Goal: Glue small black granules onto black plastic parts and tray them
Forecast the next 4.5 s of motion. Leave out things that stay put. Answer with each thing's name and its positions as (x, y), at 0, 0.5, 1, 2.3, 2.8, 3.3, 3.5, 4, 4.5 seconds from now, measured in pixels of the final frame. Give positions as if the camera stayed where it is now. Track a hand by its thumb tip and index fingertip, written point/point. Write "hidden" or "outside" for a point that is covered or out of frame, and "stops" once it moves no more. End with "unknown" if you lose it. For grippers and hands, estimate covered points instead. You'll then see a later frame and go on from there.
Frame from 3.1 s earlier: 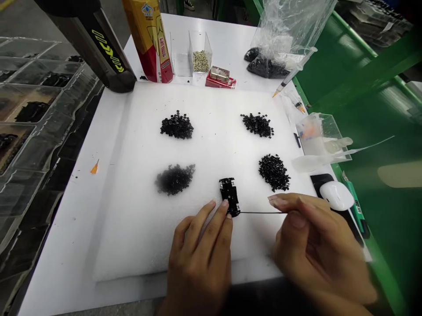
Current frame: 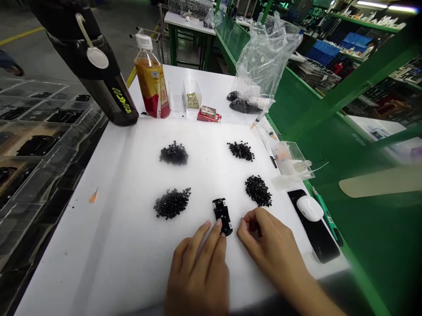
small black granule: (241, 219) (245, 221) (246, 223) (243, 225) (187, 166) hidden hidden hidden hidden
small black granule: hidden hidden hidden hidden hidden hidden (203, 179) (241, 212) (241, 214)
left hand: (216, 252)/(227, 237) (217, 252)/(228, 237) (217, 251)/(229, 237) (213, 251)/(221, 224) (203, 258)/(211, 265) (199, 260)/(209, 276) (202, 258)/(210, 274) (214, 253)/(217, 244) (208, 256)/(212, 228)
right hand: (245, 222)/(247, 229) (253, 222)/(250, 225) (251, 227)/(250, 228) (249, 228)/(242, 225) (193, 168)/(187, 167) (188, 166)/(185, 169) (207, 181)/(205, 183) (249, 218)/(241, 213) (247, 216)/(246, 221)

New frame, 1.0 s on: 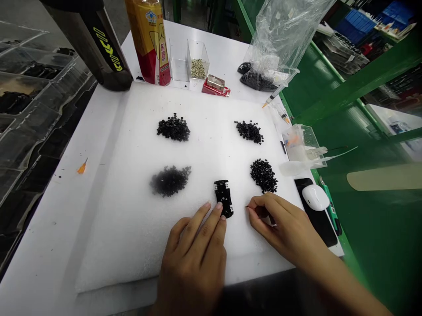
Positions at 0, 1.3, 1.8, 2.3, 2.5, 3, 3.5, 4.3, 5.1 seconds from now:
small black granule: (247, 206) (245, 208) (187, 142) hidden hidden hidden hidden hidden hidden
small black granule: hidden hidden hidden hidden (205, 157) (243, 195) (243, 197) hidden hidden
left hand: (215, 232)/(229, 220) (211, 232)/(222, 206) (200, 238)/(209, 246) (195, 239)/(206, 256) (200, 238)/(207, 255) (212, 234)/(217, 225) (206, 236)/(212, 209) (200, 221)/(215, 189) (201, 220)/(217, 190)
right hand: (252, 211)/(251, 212) (252, 212)/(244, 208) (194, 145)/(187, 143) (188, 143)/(185, 146) (209, 159)/(207, 162) (251, 201)/(243, 196) (249, 200)/(247, 205) (236, 221)/(221, 219) (234, 233)/(221, 218)

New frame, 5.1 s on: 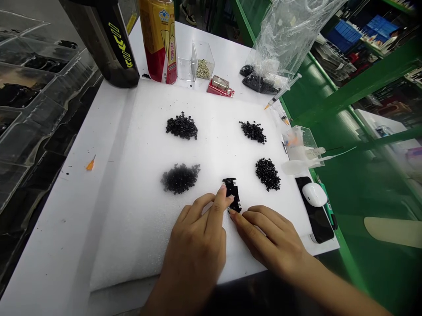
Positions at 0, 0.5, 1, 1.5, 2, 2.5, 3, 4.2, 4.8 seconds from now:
black plastic part: (232, 195) (232, 195) (231, 195) (231, 193) (233, 196) (232, 196) (231, 194) (233, 196) (230, 187)
small black granule: hidden hidden hidden hidden (254, 212) (240, 215) hidden hidden hidden
left hand: (213, 216)/(229, 186) (214, 215)/(230, 191) (212, 218)/(232, 190) (212, 218)/(231, 187) (213, 219)/(234, 192) (212, 216)/(230, 185) (213, 218)/(228, 184) (213, 219)/(231, 189) (215, 212)/(250, 191)
right hand: (243, 228)/(232, 214) (240, 224)/(232, 210) (242, 223)/(237, 209) (235, 207)/(232, 210) (257, 214)/(255, 213) (248, 220)/(242, 218) (244, 217)/(231, 215) (241, 225)/(233, 212) (268, 207)/(266, 198)

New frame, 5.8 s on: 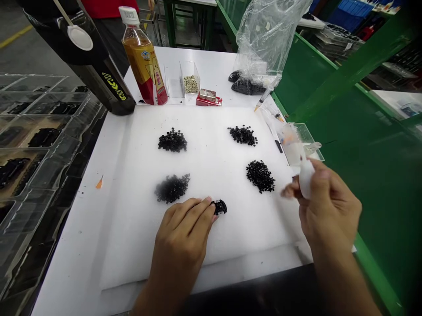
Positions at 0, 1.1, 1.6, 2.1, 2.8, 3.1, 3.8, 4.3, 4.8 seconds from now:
white glue bottle with long nozzle: (307, 178) (281, 204) (280, 203) (280, 203) (281, 204) (290, 204) (284, 206) (279, 206) (279, 206)
left hand: (210, 215)/(218, 204) (211, 212)/(216, 203) (211, 212)/(216, 204) (211, 212)/(216, 203) (211, 212)/(216, 204) (211, 213)/(216, 205) (211, 218)/(219, 215) stops
right hand: (318, 171)/(300, 163) (271, 185)/(280, 208) (268, 185)/(281, 211) (269, 184)/(282, 209) (271, 186)/(284, 205) (284, 187)/(297, 211) (271, 189)/(281, 199) (268, 190)/(284, 212) (268, 189)/(284, 212)

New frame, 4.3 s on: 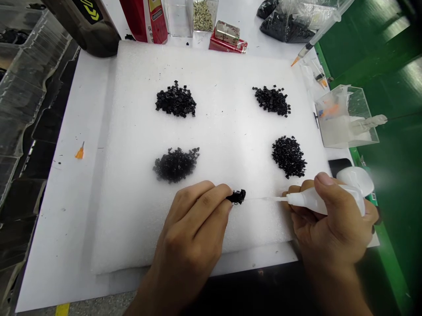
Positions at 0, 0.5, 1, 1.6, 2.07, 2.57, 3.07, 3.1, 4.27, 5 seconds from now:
black plastic part: (233, 197) (234, 196) (234, 197) (228, 195) (222, 196) (226, 196) (234, 192) (234, 192) (228, 194) (230, 197)
thin metal rod: hidden hidden hidden hidden hidden (396, 115) (352, 168) (336, 174) (286, 197) (279, 198)
white glue bottle with long nozzle: (326, 200) (327, 201) (329, 200) (286, 155) (262, 128) stops
left hand: (225, 206)/(237, 203) (224, 205)/(236, 203) (224, 206)/(238, 203) (223, 204)/(237, 200) (213, 210)/(247, 201) (219, 207)/(240, 192) (219, 204)/(235, 192) (220, 204)/(236, 192) (221, 208)/(239, 205) (221, 210)/(240, 210)

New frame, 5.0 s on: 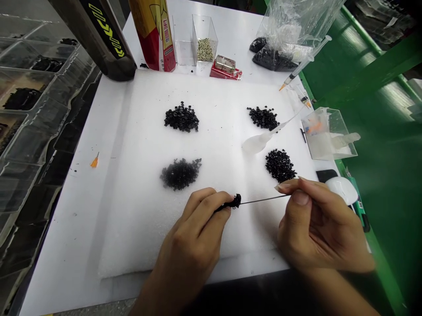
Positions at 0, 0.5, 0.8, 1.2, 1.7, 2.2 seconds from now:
black plastic part: (229, 203) (229, 202) (229, 199) (222, 197) (232, 201) (234, 202)
thin metal rod: (268, 199) (273, 199) (342, 157) (398, 124) (387, 123) hidden
left hand: (221, 215)/(238, 214) (221, 214)/(237, 211) (219, 214)/(238, 203) (222, 215)/(245, 204) (220, 210)/(236, 194) (221, 214)/(237, 196)
right hand: (290, 193)/(306, 179) (300, 194)/(318, 179) unknown

